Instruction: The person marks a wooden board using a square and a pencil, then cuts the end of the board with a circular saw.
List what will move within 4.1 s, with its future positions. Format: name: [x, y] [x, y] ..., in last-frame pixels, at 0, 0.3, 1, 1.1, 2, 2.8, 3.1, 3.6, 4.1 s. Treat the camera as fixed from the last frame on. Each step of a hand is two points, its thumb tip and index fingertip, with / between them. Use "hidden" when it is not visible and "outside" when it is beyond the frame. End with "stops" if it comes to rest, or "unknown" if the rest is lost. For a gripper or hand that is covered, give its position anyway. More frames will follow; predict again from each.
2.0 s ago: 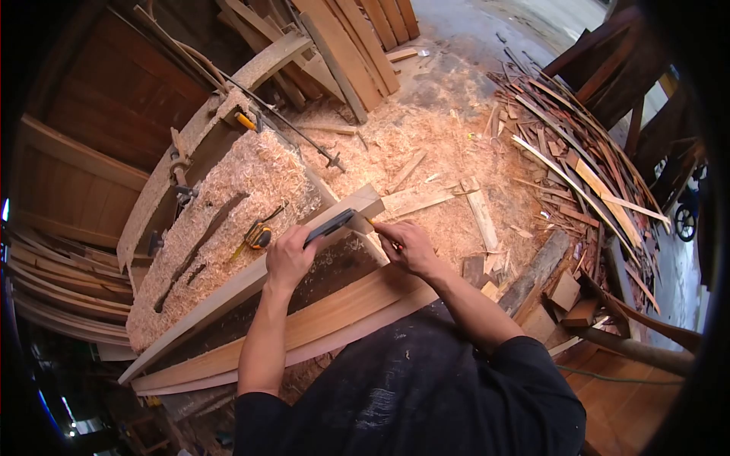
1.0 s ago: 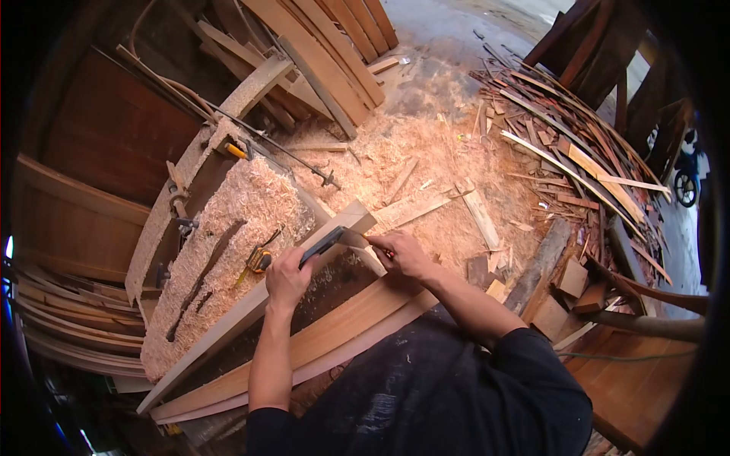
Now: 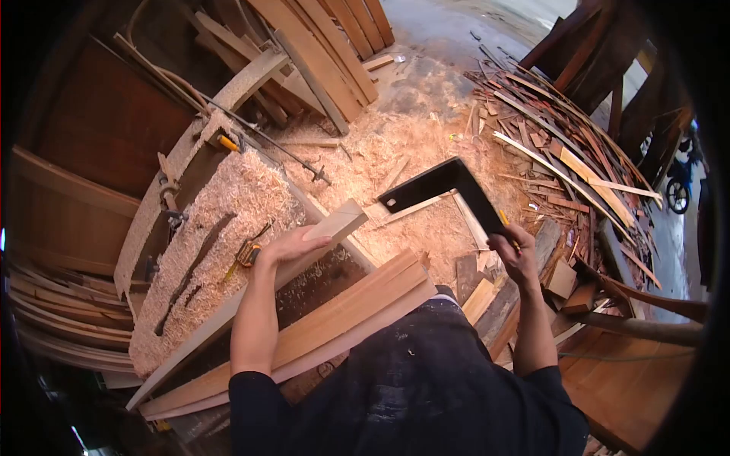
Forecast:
metal try square: [465, 182] [486, 192] [433, 207] [432, 206] [370, 209] [341, 235] stops
yellow pencil: [504, 219] [513, 249] [479, 248] [477, 254] [405, 243] [399, 238] [382, 238] [372, 241] [349, 218]
long pale yellow wooden board: [237, 306] [263, 319] [271, 332] [268, 331] [237, 307] [253, 293] stops
left hand: [331, 244]/[324, 226] [361, 281]/[335, 251] [374, 309]/[346, 273] [373, 306]/[344, 270] [314, 226]/[280, 211] [307, 232]/[293, 222] stops
right hand: [493, 235]/[492, 235] [498, 245]/[496, 246] [464, 251]/[464, 251] [461, 253]/[459, 254] [390, 243]/[385, 242] [392, 237]/[390, 231] [379, 242]/[375, 232] [368, 243]/[363, 234] [345, 219]/[343, 214]

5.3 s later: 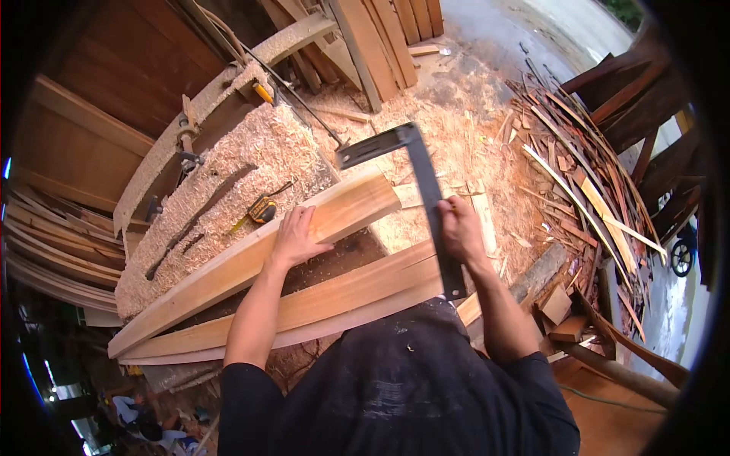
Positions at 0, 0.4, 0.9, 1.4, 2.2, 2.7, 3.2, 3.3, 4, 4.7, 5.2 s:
metal try square: [423, 169] [503, 205] [319, 248] [316, 237] [363, 260] [372, 259] [381, 260] [381, 261] [381, 260] [377, 256] [331, 198]
yellow pencil: hidden hidden [421, 298] [380, 272] [416, 258] [433, 251] [420, 254] [419, 254] [420, 257] [439, 235] [440, 293]
long pale yellow wooden board: [245, 260] [270, 315] [280, 318] stops
left hand: [330, 247]/[314, 206] [355, 319]/[338, 279] [305, 262]/[304, 237] [345, 252]/[283, 217] [370, 267]/[359, 253] [372, 268]/[366, 251] [377, 271]/[370, 254] [377, 271]/[370, 254] [376, 271]/[370, 253] [375, 262]/[367, 249] [336, 235]/[331, 212]
right hand: [441, 202]/[440, 209] [510, 257]/[504, 266] [404, 287]/[411, 286] [368, 281]/[351, 253] [458, 190]/[443, 201] [430, 259]/[428, 243] [419, 263]/[415, 243] [419, 264]/[414, 243] [419, 266]/[413, 245] [435, 236]/[433, 232] [401, 292]/[408, 270]

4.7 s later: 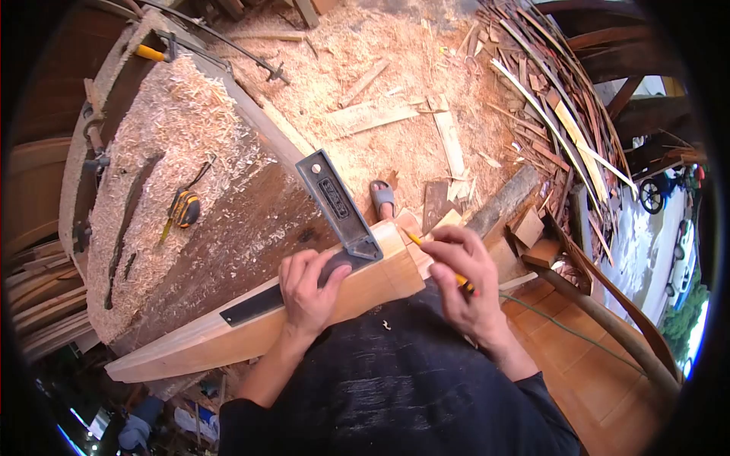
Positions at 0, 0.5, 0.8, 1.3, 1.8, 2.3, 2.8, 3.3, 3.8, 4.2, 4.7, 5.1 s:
metal try square: [343, 261] [259, 326] [222, 379] [292, 324] [287, 329] stops
yellow pencil: [437, 259] [444, 361] [397, 350] [400, 283] [419, 275] [426, 268] [424, 267] [424, 267] [425, 270] [426, 266] [428, 273] [421, 271]
left hand: [342, 268]/[328, 254] [293, 374]/[268, 328] [186, 402]/[180, 380] [299, 339]/[303, 335] [342, 314]/[320, 297] stops
right hand: [431, 263]/[427, 252] [394, 361]/[400, 338] [368, 359]/[376, 331] [396, 293]/[382, 276] [412, 284]/[395, 264] [417, 277]/[403, 257] [416, 276]/[402, 257] [414, 277]/[401, 257] [416, 277]/[401, 258] [414, 268]/[411, 243] [422, 274]/[409, 254] [418, 277]/[404, 258]

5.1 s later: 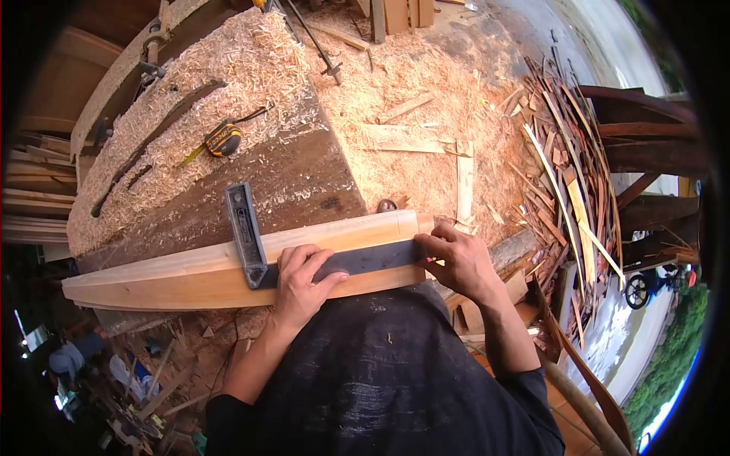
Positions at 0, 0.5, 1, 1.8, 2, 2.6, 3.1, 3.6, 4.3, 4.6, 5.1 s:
metal try square: [285, 274] [286, 274] [284, 273] [284, 273] [284, 273] [284, 272] [283, 272] [288, 252] [252, 198] stops
yellow pencil: [431, 259] [430, 257] [429, 256] [436, 258] [445, 258] [403, 293] [460, 275] [505, 295] hidden hidden hidden
left hand: [344, 277]/[331, 254] [348, 275]/[350, 252] [346, 276]/[350, 253] [346, 269]/[381, 248] [346, 267]/[382, 248] [348, 271]/[380, 249] [348, 270]/[379, 250] [335, 259]/[344, 222] [292, 236]/[262, 227] [322, 309]/[298, 314] [369, 298]/[369, 292]
right hand: [425, 265]/[420, 242] [423, 262]/[423, 247] [423, 260]/[425, 247] [426, 263]/[419, 241] [429, 252]/[432, 235] [399, 300]/[392, 286] [455, 282]/[452, 271] [492, 278]/[484, 278] [550, 257]/[551, 251] unknown

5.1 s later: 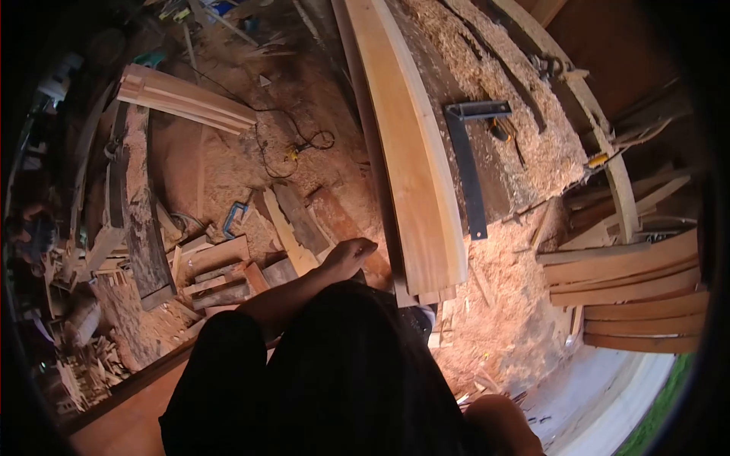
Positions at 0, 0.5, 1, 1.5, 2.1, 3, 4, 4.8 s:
metal try square: [462, 146] [462, 144] [476, 138] [553, 155] [544, 162] stops
yellow pencil: hidden hidden hidden [565, 205] [549, 233] [519, 276] [504, 267] [503, 309]
long pale yellow wooden board: [411, 131] [411, 131] [407, 116] [409, 121] [469, 132] [466, 150] [475, 149] [515, 172]
long pinkish-tan wooden board: [376, 148] [376, 148] [376, 148] [376, 148] [376, 148] [394, 163] [394, 150] [407, 154]
left hand: [372, 247]/[372, 247] [399, 261]/[395, 258] [410, 245]/[395, 252] [415, 236]/[393, 251] [503, 287]/[474, 288] [411, 275]/[405, 264] [410, 272]/[409, 260] [440, 276]/[439, 263]
right hand: outside [463, 215]/[482, 196] [514, 194]/[519, 185] [550, 201]/[557, 204] [514, 268]/[496, 263] [507, 281]/[494, 276] [498, 272]/[505, 271] [492, 313]/[495, 310]

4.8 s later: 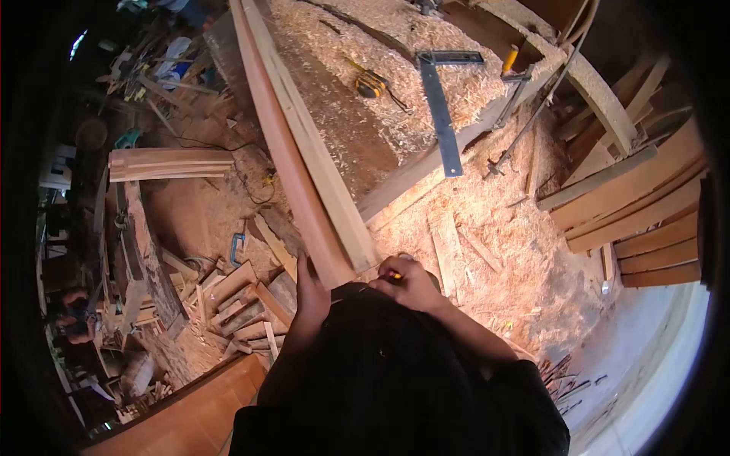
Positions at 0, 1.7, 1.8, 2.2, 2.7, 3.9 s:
yellow pencil: [394, 275] hidden hidden hidden [348, 179] hidden
long pale yellow wooden board: [306, 131] [242, 65] [241, 58] [279, 68] [293, 76] [348, 23]
long pinkish-tan wooden board: [285, 154] [241, 91] stops
left hand: [305, 252]/[321, 240] [260, 312]/[262, 315] [261, 310]/[263, 314] [246, 260]/[249, 258] [234, 98]/[237, 94] [179, 91]/[186, 91]
right hand: [375, 281]/[385, 277] [358, 183]/[366, 174] [363, 176]/[372, 163] [342, 187]/[352, 189] [341, 166]/[358, 181] [183, 85]/[182, 71]

